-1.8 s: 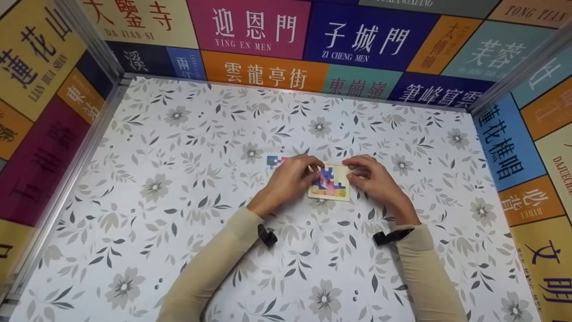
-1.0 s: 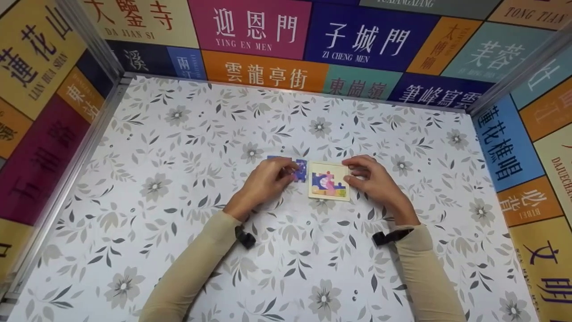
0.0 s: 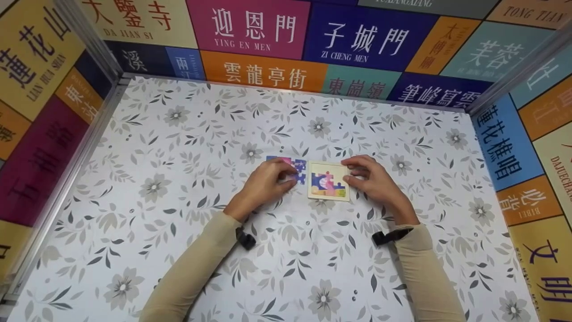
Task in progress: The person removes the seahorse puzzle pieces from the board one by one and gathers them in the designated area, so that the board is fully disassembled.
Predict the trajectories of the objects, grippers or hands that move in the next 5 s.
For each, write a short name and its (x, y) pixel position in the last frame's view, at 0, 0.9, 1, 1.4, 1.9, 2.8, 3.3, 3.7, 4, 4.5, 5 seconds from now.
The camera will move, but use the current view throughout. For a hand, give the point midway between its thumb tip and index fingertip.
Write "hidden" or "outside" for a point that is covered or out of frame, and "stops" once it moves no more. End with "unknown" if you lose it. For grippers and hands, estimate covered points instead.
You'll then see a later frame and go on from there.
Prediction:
left hand: (302, 174) (303, 172) (304, 172) (316, 174) (331, 174) (332, 177) (332, 177) (333, 177) (334, 173) stops

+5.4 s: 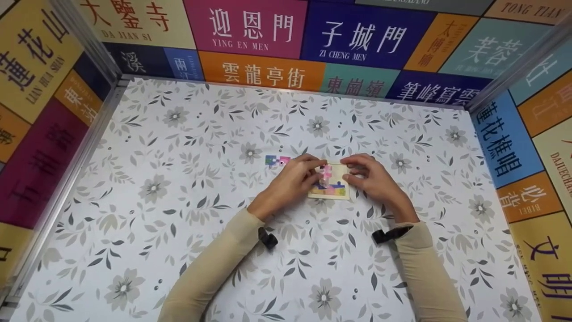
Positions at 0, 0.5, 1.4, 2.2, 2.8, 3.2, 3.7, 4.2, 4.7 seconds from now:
pink seahorse body puzzle piece: (326, 172) (309, 169) (287, 172) (286, 175) (287, 175) (287, 176) hidden hidden hidden
left hand: (330, 164) (313, 163) (291, 164) (288, 171) (290, 172) (290, 172) (300, 172) (318, 176) (326, 176)

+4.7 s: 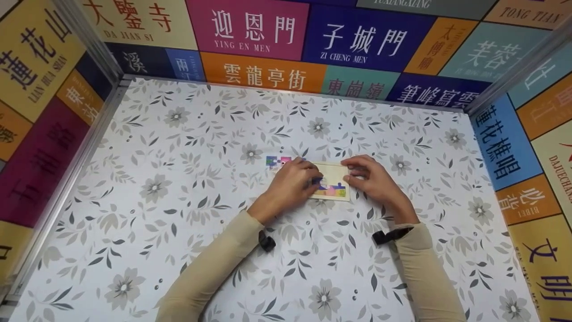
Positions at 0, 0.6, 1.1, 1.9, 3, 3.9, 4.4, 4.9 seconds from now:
blue and white edge puzzle piece: (316, 181) (316, 181) (317, 181) (317, 179) (316, 178) (300, 172) (280, 171) (273, 173)
left hand: (326, 177) (325, 179) (326, 177) (325, 176) (324, 173) (305, 172) (289, 173) (277, 173)

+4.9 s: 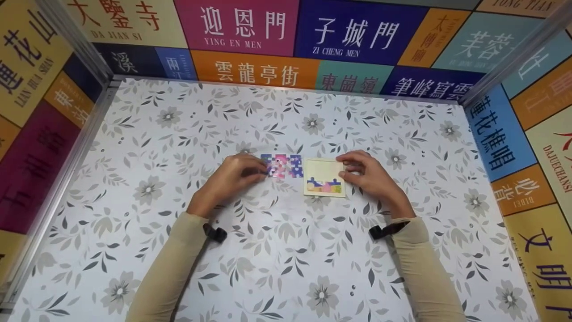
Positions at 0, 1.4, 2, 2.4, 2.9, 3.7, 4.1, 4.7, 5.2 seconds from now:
left hand: (272, 171) (274, 171) (294, 168) (318, 175) (344, 178) stops

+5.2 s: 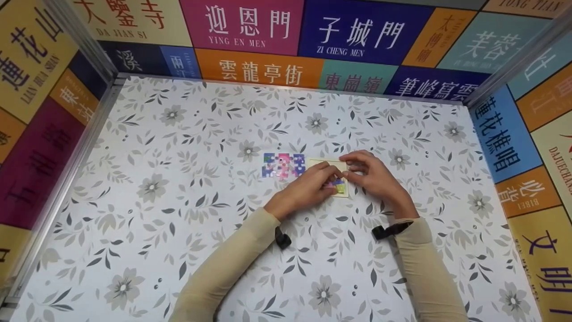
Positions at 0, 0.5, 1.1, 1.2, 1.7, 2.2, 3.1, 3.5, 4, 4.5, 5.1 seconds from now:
green and blue corner puzzle piece: (339, 185) (338, 185) (336, 181) (336, 180) (336, 179) (327, 180) (312, 176) (302, 175) (300, 176) (298, 179) (298, 185)
left hand: (344, 179) (345, 182) (343, 178) (344, 177) (346, 176) (338, 180) (320, 173) (309, 170) (304, 174) (303, 176) (307, 183)

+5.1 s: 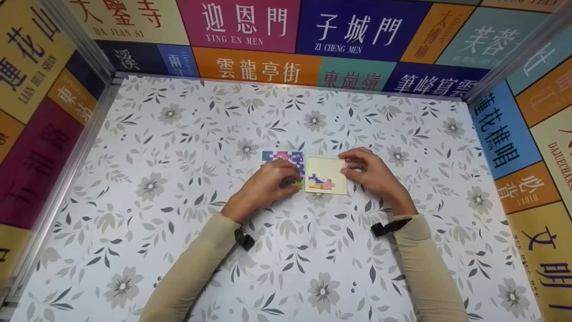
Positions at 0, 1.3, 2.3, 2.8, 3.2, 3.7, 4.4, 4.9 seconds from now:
pink seahorse tail puzzle piece: (327, 185) (327, 185) (327, 185) (328, 184) (326, 181) (320, 175) (308, 172) (294, 171)
left hand: (305, 180) (311, 181) (332, 181) (334, 179) (331, 176) (325, 175) (311, 172) (298, 172)

